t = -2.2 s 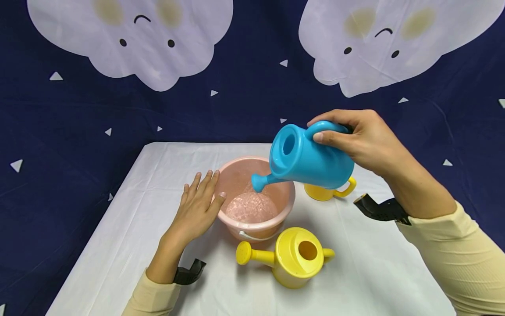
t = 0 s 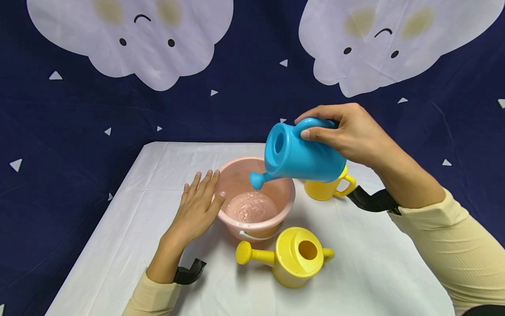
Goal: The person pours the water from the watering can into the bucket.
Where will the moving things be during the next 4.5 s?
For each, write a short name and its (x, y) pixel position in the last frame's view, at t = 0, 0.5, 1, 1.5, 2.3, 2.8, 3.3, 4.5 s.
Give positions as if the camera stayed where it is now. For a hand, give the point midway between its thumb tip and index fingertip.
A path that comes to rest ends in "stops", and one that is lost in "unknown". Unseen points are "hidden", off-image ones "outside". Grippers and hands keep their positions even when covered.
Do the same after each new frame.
blue watering can: (306, 155) (306, 156) (305, 157) (307, 156) (309, 156) (311, 156) (313, 156) (319, 158)
right hand: (298, 128) (297, 129) (296, 129) (298, 130) (303, 130) (309, 129) (315, 130) (332, 132)

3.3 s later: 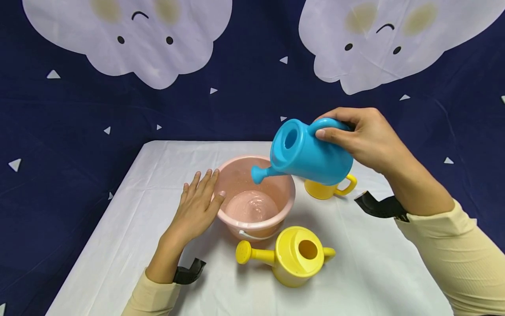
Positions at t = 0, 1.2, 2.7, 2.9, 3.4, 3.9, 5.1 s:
blue watering can: (313, 155) (319, 157) (335, 164) (337, 167) (344, 172) (352, 182) (350, 202)
right hand: (315, 129) (332, 131) (368, 150) (370, 153) (378, 166) (387, 182) (383, 208)

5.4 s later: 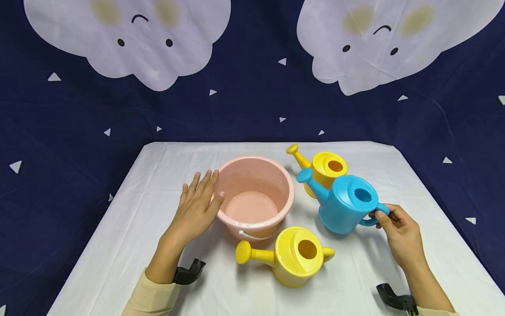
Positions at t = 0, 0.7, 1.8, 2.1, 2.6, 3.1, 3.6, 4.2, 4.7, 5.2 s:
blue watering can: (347, 205) (340, 212) (336, 216) stops
right hand: (377, 212) (369, 221) (363, 226) (366, 220) (371, 210) (369, 197) (368, 189) (362, 183) (356, 183) (353, 183)

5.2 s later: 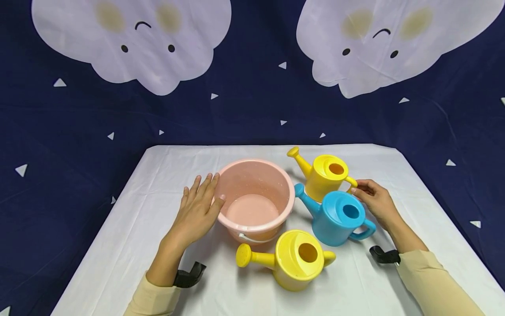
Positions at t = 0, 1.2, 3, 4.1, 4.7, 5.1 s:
yellow watering can: (326, 177) (326, 178) (333, 178) (345, 172) (356, 168) (360, 164)
right hand: (354, 185) (347, 185) (354, 180) (369, 174) (381, 166) (386, 161)

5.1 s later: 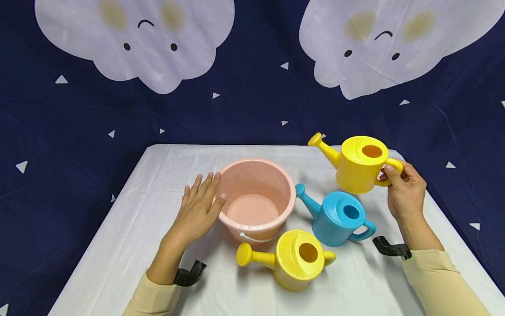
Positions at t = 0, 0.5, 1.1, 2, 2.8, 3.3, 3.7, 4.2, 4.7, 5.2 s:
yellow watering can: (361, 165) (364, 160) (361, 159) (353, 165) (349, 169) (348, 170) (346, 171) (345, 170) stops
right hand: (387, 162) (393, 158) (395, 154) (387, 156) (385, 156) (382, 156) (379, 156) (376, 153) (372, 152) (368, 149)

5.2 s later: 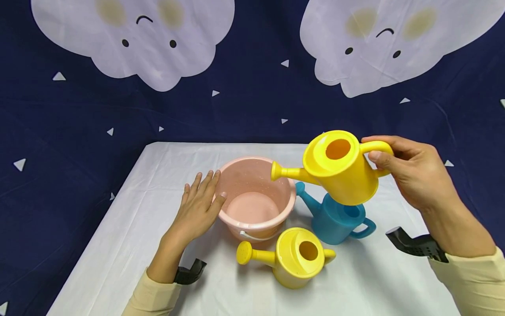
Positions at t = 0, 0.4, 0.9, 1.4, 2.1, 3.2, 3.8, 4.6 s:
right hand: (369, 148) (368, 147) (365, 145) (363, 145) (362, 145) (360, 142) stops

